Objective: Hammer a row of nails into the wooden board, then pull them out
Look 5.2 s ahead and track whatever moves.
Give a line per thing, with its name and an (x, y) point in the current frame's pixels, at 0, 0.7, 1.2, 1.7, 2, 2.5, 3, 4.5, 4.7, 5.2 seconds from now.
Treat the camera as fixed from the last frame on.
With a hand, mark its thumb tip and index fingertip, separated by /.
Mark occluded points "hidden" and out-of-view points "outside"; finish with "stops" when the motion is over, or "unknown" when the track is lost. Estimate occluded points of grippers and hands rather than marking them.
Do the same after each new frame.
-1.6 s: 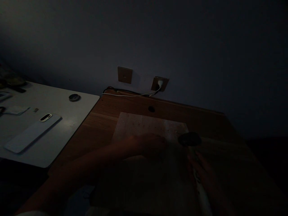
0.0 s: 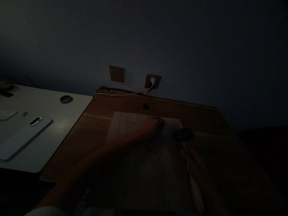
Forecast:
black-headed mallet with pale handle: (187, 154) (184, 145) (175, 140) (179, 152) (179, 153) (179, 152) (179, 153) (171, 143) (172, 151) (173, 153)
left hand: (162, 126)/(163, 127) (161, 126)/(166, 123) (161, 127)/(166, 120) (157, 140)/(158, 136) (155, 140)/(156, 140) (151, 125)/(155, 124) (154, 125)/(157, 126) (152, 125)/(156, 119) (149, 135)/(150, 134) (149, 146)/(151, 146)
right hand: (179, 148)/(180, 149) (176, 140)/(179, 144) (168, 134)/(169, 136) (174, 148)/(174, 149) (174, 148)/(173, 149) (173, 148)/(173, 151) (173, 149)/(173, 151) (164, 140)/(165, 141) (168, 148)/(167, 146) (167, 150)/(167, 147)

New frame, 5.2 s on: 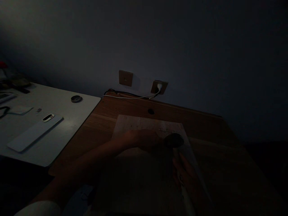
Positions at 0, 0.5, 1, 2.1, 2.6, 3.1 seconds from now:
black-headed mallet with pale handle: (177, 159) (177, 159) (177, 159) (168, 142) (170, 147) (175, 156)
left hand: (153, 150)/(155, 150) (150, 126)/(153, 130) (151, 127)/(152, 130) (154, 129)/(158, 124) (152, 129)/(157, 121) (153, 154)/(157, 151)
right hand: (171, 155)/(171, 153) (171, 156)/(172, 153) (169, 157)/(171, 154) (160, 138)/(162, 143) (163, 143)/(164, 146) (173, 156)/(171, 153)

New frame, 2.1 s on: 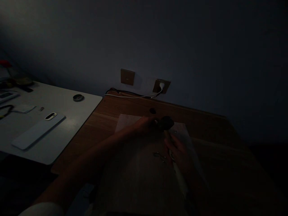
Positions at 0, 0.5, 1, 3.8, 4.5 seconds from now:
black-headed mallet with pale handle: (170, 143) (173, 148) (177, 156) hidden hidden
left hand: (156, 129)/(160, 124) (154, 129)/(159, 121) (155, 154)/(159, 151) (145, 127)/(148, 128) (143, 127)/(146, 127)
right hand: (162, 138)/(164, 143) (166, 144)/(166, 146) (176, 157)/(173, 153) unknown

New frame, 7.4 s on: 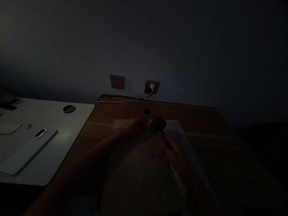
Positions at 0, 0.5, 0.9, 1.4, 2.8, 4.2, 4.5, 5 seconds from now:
black-headed mallet with pale handle: (164, 144) (156, 141) (167, 151) (170, 156) (168, 156) (169, 156) (168, 155) (154, 140)
left hand: (143, 129)/(147, 123) (145, 128)/(149, 122) (143, 131)/(145, 123) (152, 153)/(152, 153) (146, 154)/(147, 156) (138, 130)/(140, 130) (138, 130)/(141, 130) (138, 129)/(142, 128)
right hand: (158, 140)/(156, 139) (150, 138)/(151, 141) (161, 148)/(159, 146) (165, 154)/(166, 150) (164, 154)/(164, 150) (164, 156)/(164, 154) (163, 153)/(162, 152) (146, 139)/(150, 142)

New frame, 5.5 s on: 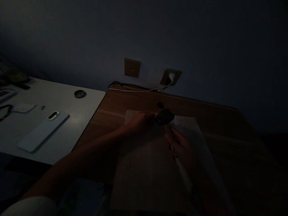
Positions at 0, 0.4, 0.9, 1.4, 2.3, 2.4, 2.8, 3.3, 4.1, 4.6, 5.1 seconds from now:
black-headed mallet with pale handle: (171, 136) (171, 137) (168, 137) (189, 150) (197, 162) (196, 162) (188, 156) (183, 153) (168, 136) (162, 135) (163, 135)
left hand: (151, 122)/(155, 123) (153, 123)/(158, 118) (152, 123)/(157, 116) (154, 126)/(157, 119) (182, 162)/(177, 159) (170, 145)/(170, 145) (145, 120)/(149, 119) (144, 121)/(148, 120) (145, 121)/(150, 118) stops
right hand: (163, 133)/(165, 138) (163, 133)/(164, 137) (161, 135)/(161, 138) (182, 148)/(179, 148) (194, 163)/(190, 155) (194, 162)/(190, 155) (187, 157)/(184, 150) (180, 152)/(175, 148) (161, 133)/(161, 138) (154, 133)/(153, 132) (156, 132)/(154, 134)

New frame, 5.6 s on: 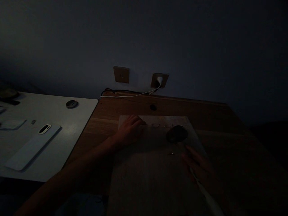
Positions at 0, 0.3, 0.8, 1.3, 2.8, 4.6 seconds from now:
black-headed mallet with pale handle: (185, 153) (189, 158) (190, 160) (189, 160) (177, 151) (256, 160)
light wooden board: (159, 160) (159, 160) (159, 160) (159, 160) (159, 160) (236, 155)
small metal nail: (171, 154) (161, 145) (147, 134) (135, 125) (135, 123) hidden
left hand: (144, 131)/(146, 127) (174, 163)/(174, 159) (162, 151)/(163, 151) (132, 127)/(135, 127) (133, 128)/(136, 119) (188, 152)/(192, 150)
right hand: (179, 151)/(176, 149) (184, 154)/(180, 151) (182, 155)/(178, 152) (180, 156)/(179, 155) (173, 141)/(168, 151) unknown

